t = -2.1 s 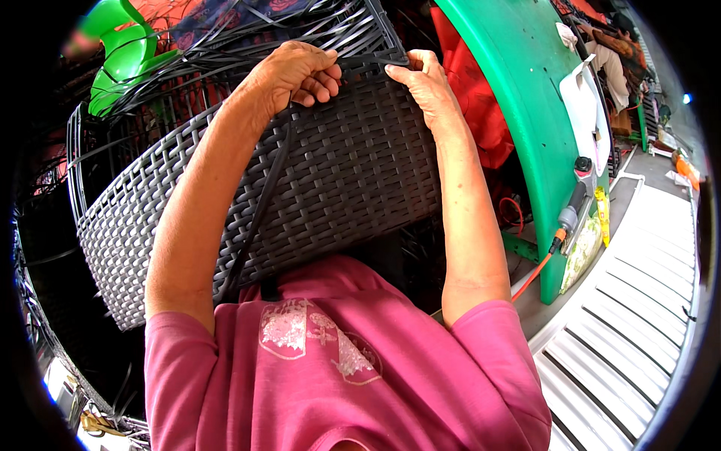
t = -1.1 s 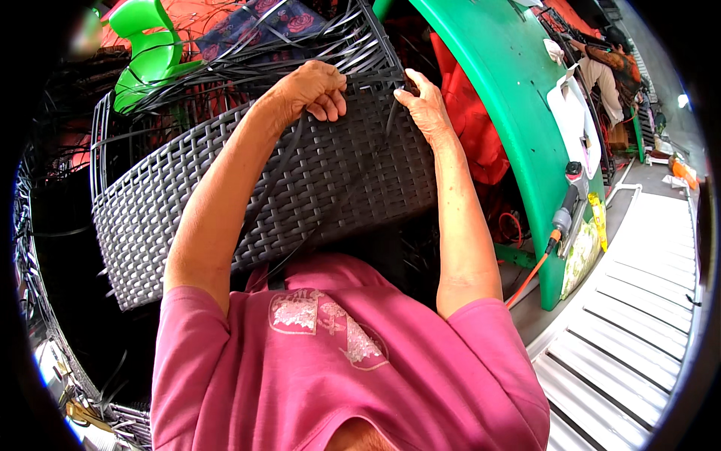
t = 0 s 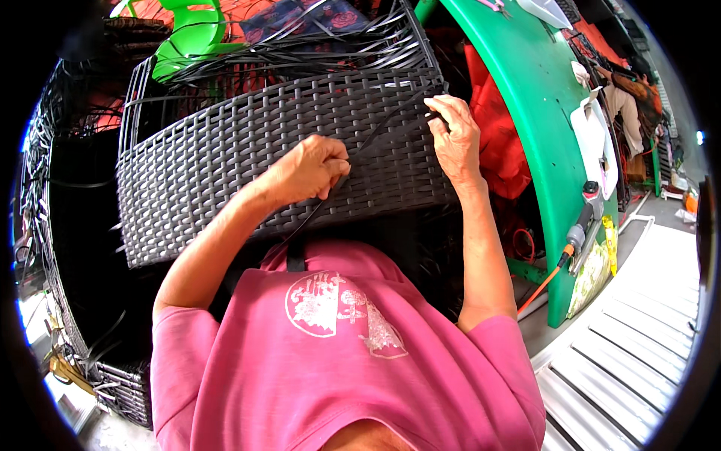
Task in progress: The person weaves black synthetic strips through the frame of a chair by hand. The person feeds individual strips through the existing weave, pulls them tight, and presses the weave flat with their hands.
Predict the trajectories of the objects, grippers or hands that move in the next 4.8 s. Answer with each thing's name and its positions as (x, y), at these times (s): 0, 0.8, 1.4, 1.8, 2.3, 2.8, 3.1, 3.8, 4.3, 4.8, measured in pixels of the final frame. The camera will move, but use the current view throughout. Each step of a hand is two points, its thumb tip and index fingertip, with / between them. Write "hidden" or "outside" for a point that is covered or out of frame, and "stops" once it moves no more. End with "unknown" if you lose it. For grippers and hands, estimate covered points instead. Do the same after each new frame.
long black weaving strip: (338, 178) (278, 219) stops
left hand: (345, 167)/(337, 176) (347, 141)/(332, 103) (348, 131)/(336, 97) (335, 132)/(327, 106) (298, 130)/(284, 105) (256, 134)/(242, 115) (239, 131)/(236, 109) (208, 136)/(205, 123) (213, 142)/(207, 123) (185, 148)/(189, 132)
right hand: (434, 117)/(428, 102) (354, 109)/(362, 91) (346, 112)/(354, 88) (344, 110)/(345, 91) (305, 114)/(295, 101) (302, 108)/(292, 98) (290, 112)/(264, 98) (286, 114)/(263, 103) (235, 130)/(217, 119) (241, 123)/(221, 112)

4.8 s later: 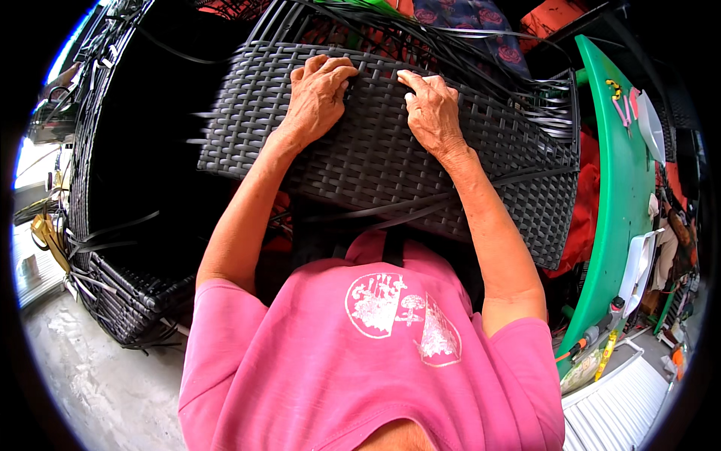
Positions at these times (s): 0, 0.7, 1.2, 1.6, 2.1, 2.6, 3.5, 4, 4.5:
left hand: (343, 81)/(357, 69) (358, 102)/(369, 82) (332, 88)/(323, 59) (318, 85)/(315, 61) (324, 89)/(322, 66) (285, 83)/(281, 63) (317, 91)/(307, 76) (272, 81)/(272, 60) (279, 92)/(274, 74)
right hand: (411, 96)/(399, 73) (409, 102)/(400, 91) (407, 101)/(397, 91) (373, 88)/(360, 76) (358, 88)/(343, 73) (343, 77)/(326, 66) (328, 83)/(316, 73) (325, 83)/(311, 71) (314, 92)/(312, 76)

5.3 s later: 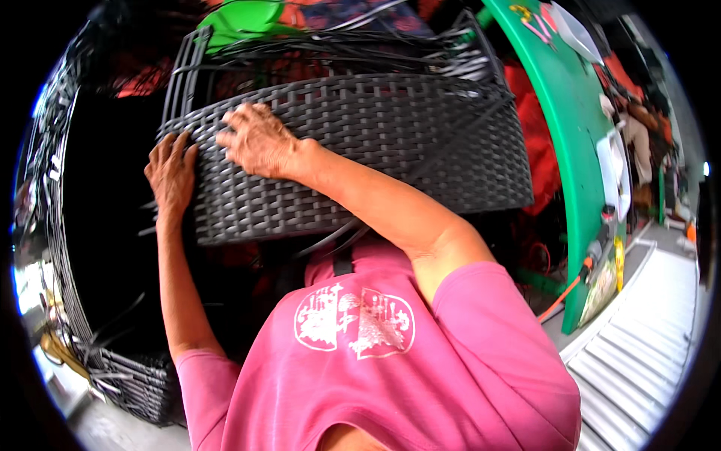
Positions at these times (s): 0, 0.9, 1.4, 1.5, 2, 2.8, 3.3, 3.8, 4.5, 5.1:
long black weaving strip: (338, 233) (403, 162) (385, 165) (396, 157) (533, 192) (577, 181) (560, 156) (593, 190) (591, 210) (592, 201)
long black weaving strip: (355, 237) (398, 171) (397, 170) (410, 164) (450, 124) stops
left hand: (191, 149)/(183, 132) (487, 114)/(476, 123) (427, 147)/(420, 148) (436, 150)/(429, 150) (515, 169)/(509, 173) (521, 184)/(519, 182) (489, 173)/(483, 171) (462, 179)/(461, 176) (460, 186)/(452, 184) (458, 189)/(450, 189)
right hand: (230, 152)/(226, 138) (497, 163)/(499, 153) (448, 146)/(450, 133) (464, 150)/(467, 137) (573, 144)/(570, 150) (537, 186)/(546, 167) (523, 186)/(528, 173) (542, 188)/(545, 183) (504, 198)/(508, 197) (488, 202)/(487, 189)

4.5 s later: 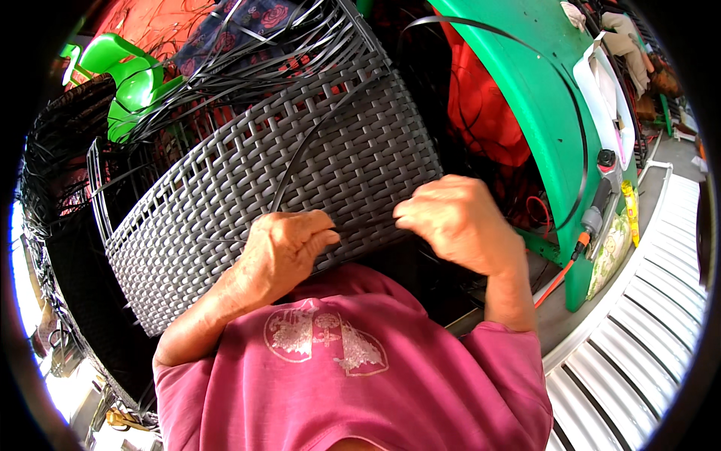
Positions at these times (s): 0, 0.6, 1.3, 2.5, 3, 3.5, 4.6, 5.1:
long black weaving strip: (584, 169) (583, 152) (577, 123) (540, 68) (543, 57) (532, 51) (528, 29) (532, 20)
left hand: (331, 234)/(322, 234) (337, 232)/(329, 234) (339, 96)/(346, 81) (379, 94)/(379, 80) (375, 58)/(383, 60) (384, 42)/(391, 62) (355, 79)/(344, 38) (376, 32)/(381, 49)
right hand: (406, 223)/(414, 220) (388, 231)/(382, 215) (453, 106)/(449, 98) (397, 63)/(400, 57) (410, 62)/(405, 58) (407, 70)/(403, 57) stops

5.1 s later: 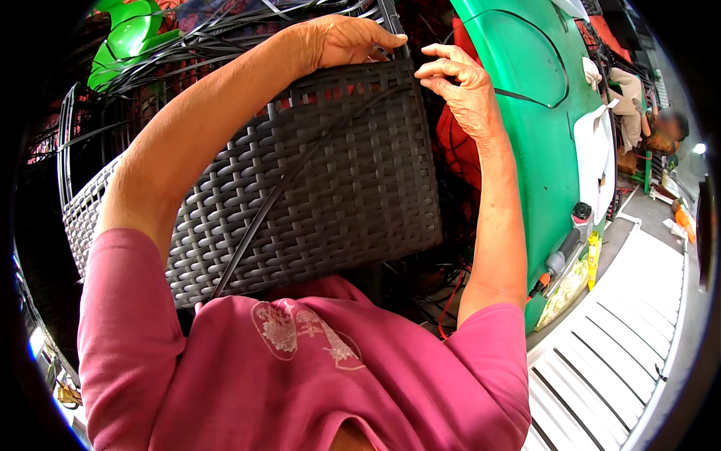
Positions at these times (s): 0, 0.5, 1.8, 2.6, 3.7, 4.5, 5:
long black weaving strip: (566, 79) (553, 62) (534, 43) (528, 41) (559, 74) (545, 64) (545, 68)
left hand: (404, 38)/(401, 56) (421, 41)/(415, 57) (420, 46)/(417, 67) (378, 63)/(370, 56) (356, 64)/(351, 65) (316, 98)/(314, 89) (316, 90)/(313, 86)
right hand: (423, 82)/(421, 71) (407, 86)/(408, 80) (407, 85)/(411, 84) (398, 66)/(400, 60) (377, 72)/(376, 57) (345, 79)/(342, 74) (340, 85)/(342, 75)

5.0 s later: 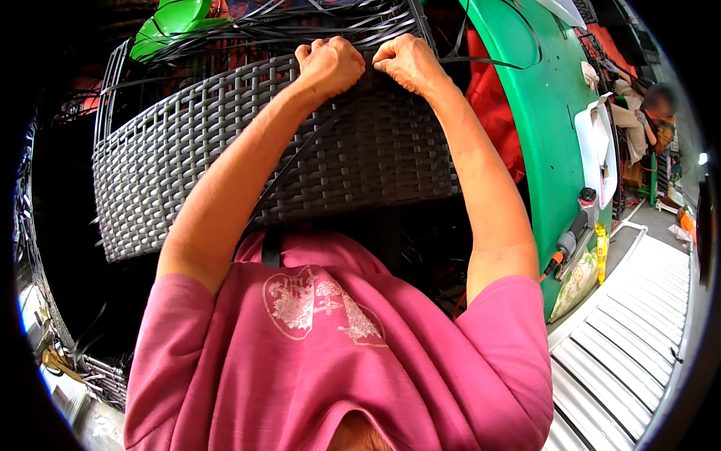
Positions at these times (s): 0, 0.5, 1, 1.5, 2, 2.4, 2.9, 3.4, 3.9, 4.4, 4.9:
left hand: (356, 69)/(353, 67) (339, 45)/(343, 43) (321, 73)/(314, 72) (323, 74)/(319, 70) (309, 58)/(309, 55) (313, 77)/(314, 71) (329, 76)/(325, 79) (316, 73)/(319, 74) (292, 40)/(294, 37) (285, 81)/(285, 73) (287, 72)/(288, 67)
right hand: (377, 65)/(378, 59) (352, 50)/(346, 45) (355, 59)/(355, 59) (347, 63)/(346, 63) (341, 59)/(339, 58) (336, 67)/(342, 62) (342, 73)/(339, 73) (340, 75)/(341, 72) (325, 47)/(321, 38) (322, 61)/(323, 60) (304, 67)/(306, 64)

